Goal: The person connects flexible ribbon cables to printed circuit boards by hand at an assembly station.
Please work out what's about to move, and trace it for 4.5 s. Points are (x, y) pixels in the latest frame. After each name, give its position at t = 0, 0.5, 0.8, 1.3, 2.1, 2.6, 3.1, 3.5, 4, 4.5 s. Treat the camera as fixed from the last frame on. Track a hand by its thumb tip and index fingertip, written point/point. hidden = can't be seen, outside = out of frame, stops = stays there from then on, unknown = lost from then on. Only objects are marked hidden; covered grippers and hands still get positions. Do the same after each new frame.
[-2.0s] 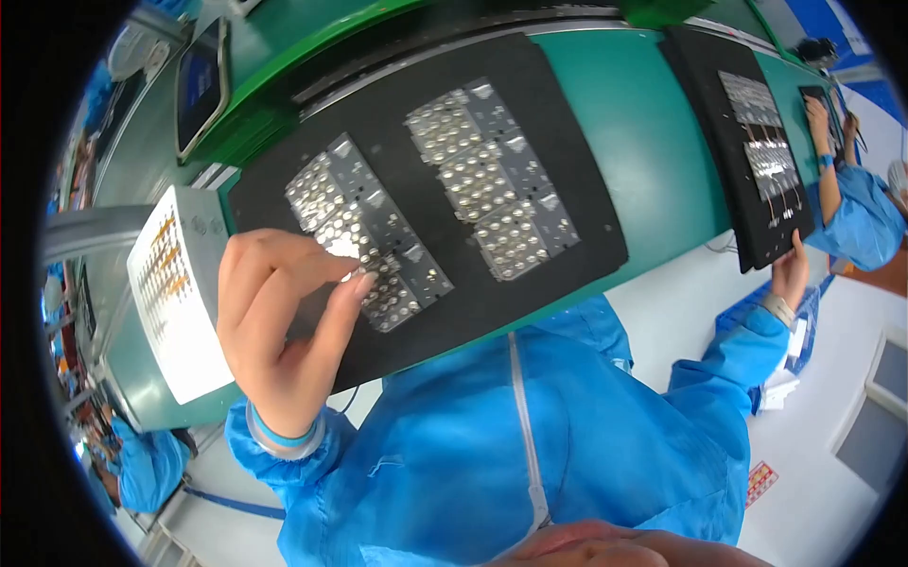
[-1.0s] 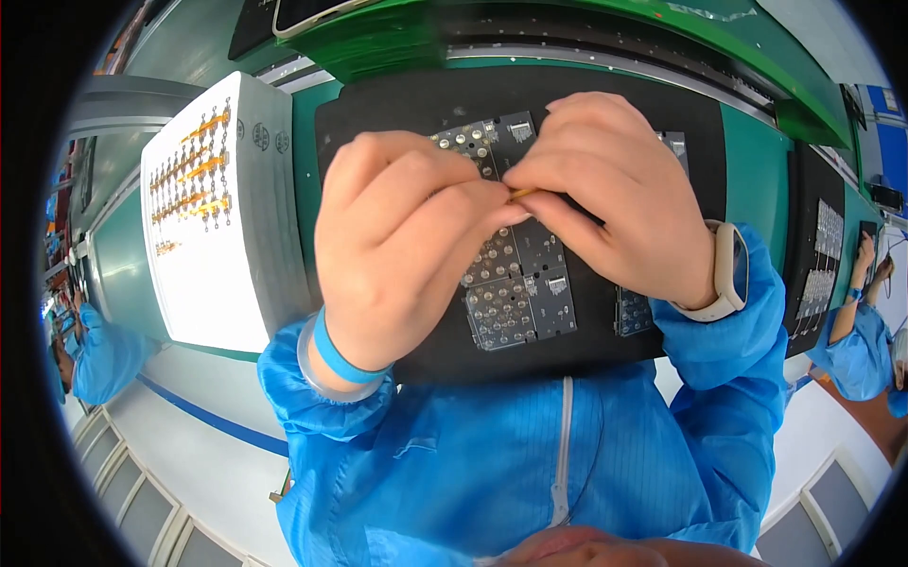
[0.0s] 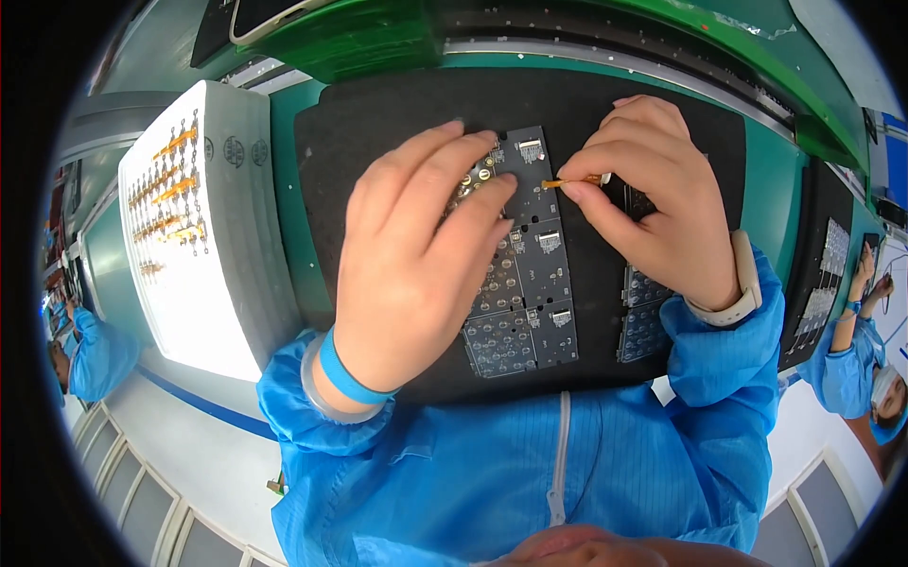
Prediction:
orange ribbon cable: hidden hidden hidden hidden hidden hidden hidden (536, 355) (565, 264) (573, 265)
orange ribbon cable: hidden hidden hidden (177, 248) (195, 205) (442, 430) (548, 406) (564, 362) (611, 259) (615, 261)
left hand: (475, 223)/(496, 180) (478, 234)/(518, 182) (476, 234)/(530, 185) (465, 261)/(495, 202) (187, 216)/(182, 200) (408, 392)/(423, 413) (516, 418)/(523, 395) (477, 367)/(501, 337) (467, 321)/(485, 286) (484, 314)/(535, 270)
right hand: (580, 189)/(578, 176) (578, 190)/(580, 179) (578, 189)/(580, 178) (610, 173)/(609, 149) (722, 230)/(726, 223) (654, 330)/(600, 309) (561, 408)/(554, 402) (559, 376)/(558, 376) (575, 267)/(586, 283) (575, 270)/(590, 284)

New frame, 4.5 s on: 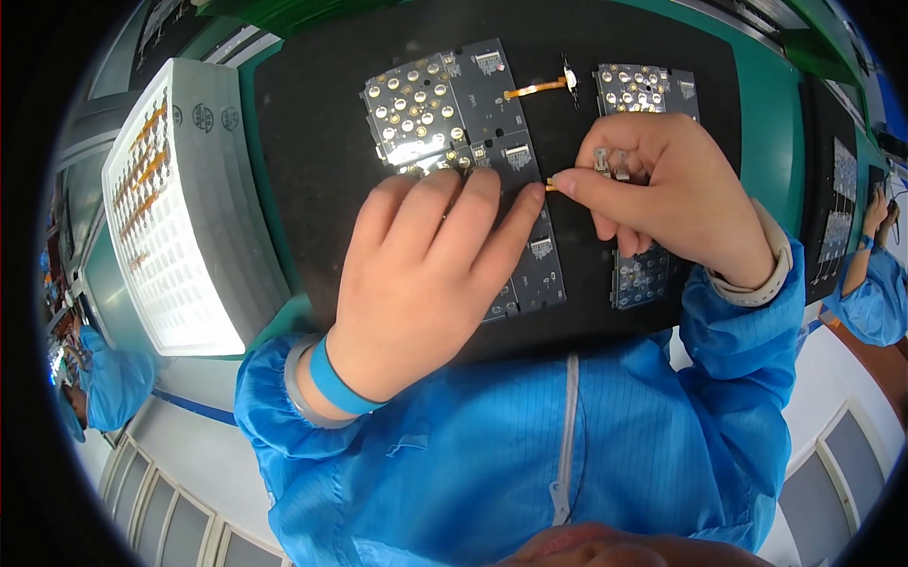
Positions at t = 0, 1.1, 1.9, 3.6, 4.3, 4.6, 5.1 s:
orange ribbon cable: (610, 170) (619, 255) (631, 262) (674, 126) (684, 122) (704, 115) (704, 115)
orange ribbon cable: hidden hidden hidden hidden hidden (121, 245) (151, 201)
left hand: (473, 251)/(522, 192) (505, 329)/(512, 304) (492, 311)/(541, 265) (596, 181)/(649, 124) (644, 185)/(665, 124) (602, 219)/(631, 120) (163, 198)/(155, 182)
right hand: (567, 185)/(587, 204) (579, 271)/(597, 280) (582, 268)/(583, 256) (688, 128)/(694, 128) (704, 114)/(707, 94) (725, 94)/(722, 57) (753, 108)/(752, 71)

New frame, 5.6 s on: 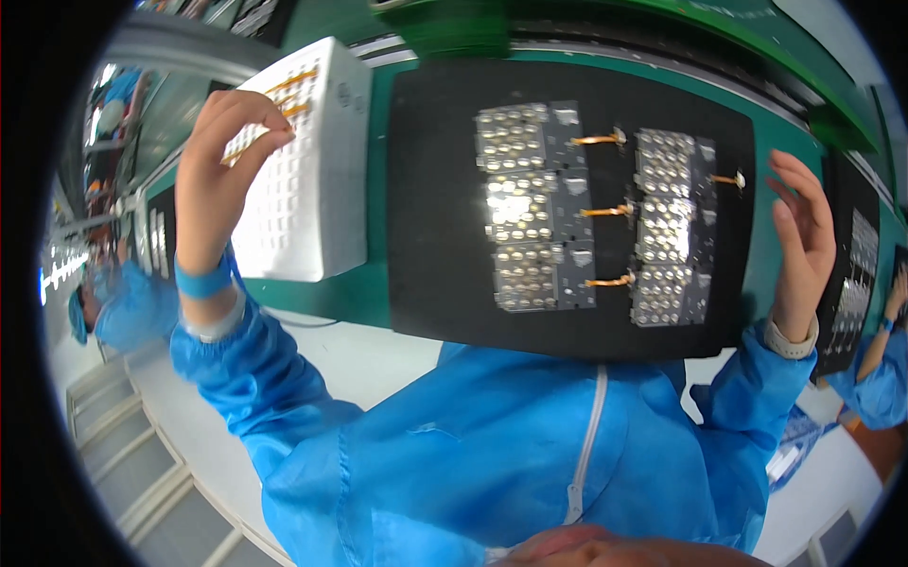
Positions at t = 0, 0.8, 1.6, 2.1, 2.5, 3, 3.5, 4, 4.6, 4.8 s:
orange ribbon cable: (284, 130) (765, 252) (742, 242) (740, 237) (740, 238) (730, 277) (724, 299) (703, 308) (700, 298) (699, 298)
left hand: (284, 141)/(276, 129) (699, 259)/(721, 238) (662, 238)/(683, 223) (644, 270)/(679, 240) (633, 261)/(683, 233) (640, 266)/(689, 240) (667, 317)/(702, 294) (650, 311)/(679, 295) (635, 324)/(668, 305) (631, 316)/(671, 295)
right hand: (772, 206)/(774, 169) (731, 268)/(726, 269) (724, 252)/(714, 252) (704, 240)/(705, 247) (703, 240)/(704, 247) (723, 284)/(722, 286) (711, 303)/(701, 303) (699, 310)/(697, 314) (694, 296)/(698, 303) (693, 296)/(697, 305)

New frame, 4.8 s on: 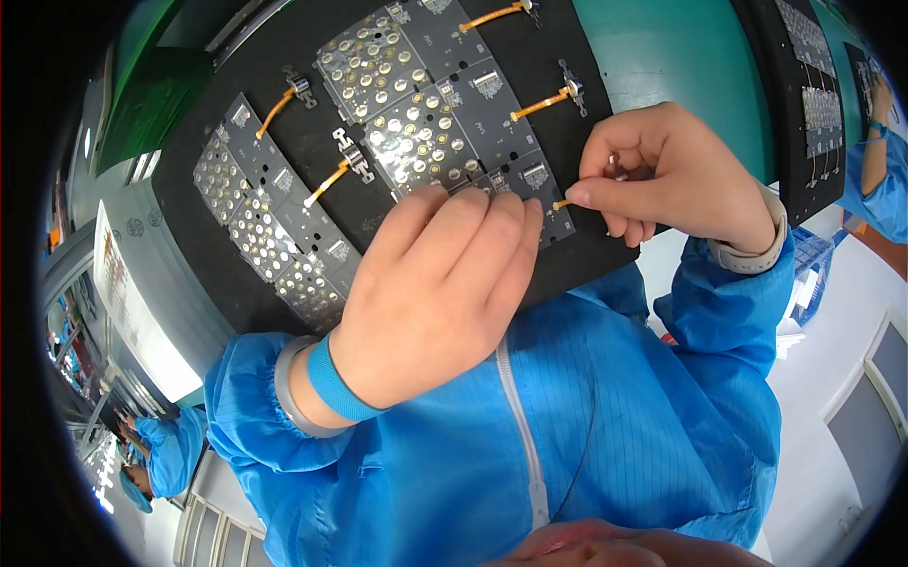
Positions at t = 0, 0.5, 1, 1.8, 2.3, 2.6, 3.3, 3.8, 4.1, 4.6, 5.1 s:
black foam tray with circuit boards: (373, 139) (373, 139) (373, 139) (695, 100) (822, 113) (802, 88) (795, 62) stops
orange ribbon cable: hidden hidden hidden hidden hidden hidden hidden hidden hidden (336, 128) (353, 100)
orange ribbon cable: hidden hidden hidden hidden hidden hidden (154, 315) (294, 166) (292, 160) (379, 131) (390, 110)
left hand: (495, 258)/(531, 212) (498, 262)/(547, 200) (444, 270)/(499, 210) (148, 309)/(130, 302) (136, 295)/(130, 288) (126, 303)/(124, 297) (139, 326)/(134, 317) (277, 196)/(258, 174) (267, 194)/(255, 171) (295, 203)/(283, 157) (315, 181)/(320, 116)
right hand: (572, 195)/(589, 201) (576, 197)/(589, 203) (607, 84)/(603, 77) (817, 240)/(836, 211) (847, 250)/(842, 231) (846, 208)/(839, 187) (745, 55)/(738, 25) (291, 197)/(288, 189) (292, 174)/(308, 170) (357, 121)/(387, 131) (370, 85)/(403, 108)

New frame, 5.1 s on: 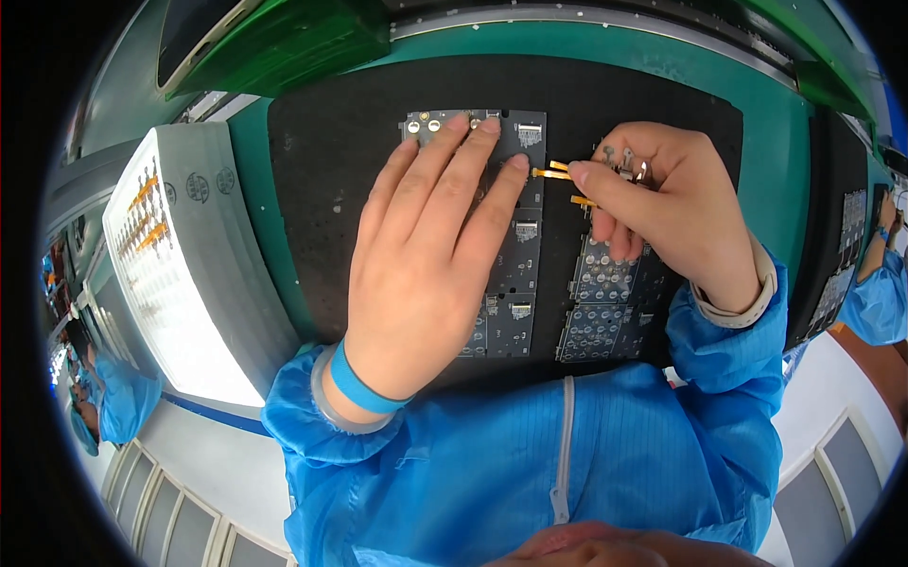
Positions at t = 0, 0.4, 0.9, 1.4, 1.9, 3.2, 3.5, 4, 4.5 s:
orange ribbon cable: (559, 174) (564, 173) (565, 142) stops
orange ribbon cable: hidden hidden hidden (538, 294) (554, 250) (558, 235) stops
orange ribbon cable: hidden hidden hidden hidden hidden (540, 360) (544, 324) (540, 316) (553, 321)
orange ribbon cable: (587, 201) (590, 183) (581, 322) (561, 310) (573, 273) (578, 350) (588, 321) (581, 316) (606, 333)
left hand: (467, 223)/(511, 167) (458, 229)/(525, 169) (534, 328)/(551, 304) (458, 309)/(467, 291) (467, 295)/(494, 246) (499, 377)/(513, 359) (467, 378)/(467, 361) (468, 344)/(499, 315) (484, 359)/(525, 328)
right hand: (582, 171)/(593, 202) (593, 194)/(603, 216) (580, 318)/(583, 320) (556, 303)/(563, 309) (561, 248)/(575, 268) (544, 371)/(552, 363) (551, 333)/(559, 334) (547, 317)/(562, 323) (617, 334)/(619, 295)

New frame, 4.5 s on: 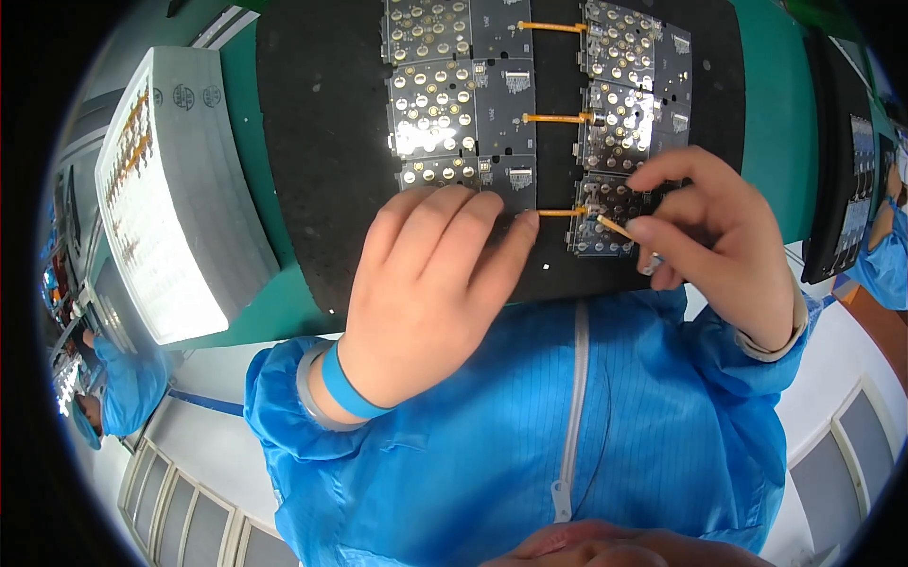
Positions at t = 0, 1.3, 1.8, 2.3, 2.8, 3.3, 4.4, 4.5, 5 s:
orange ribbon cable: (624, 232) (660, 291) (645, 282) (658, 270) (661, 239) hidden (679, 227) stops
left hand: (484, 271)/(529, 223) (634, 304)/(652, 273) (607, 294)/(631, 269) (631, 293)/(654, 270) (605, 305)/(623, 285) (578, 264)/(621, 231) (160, 244)/(141, 237) (144, 251)/(130, 245) (119, 271)/(114, 266)
right hand: (638, 232)/(633, 189) (664, 302)/(669, 262) (654, 292)/(662, 276) (657, 287)/(670, 270) (665, 258)/(678, 248) unknown

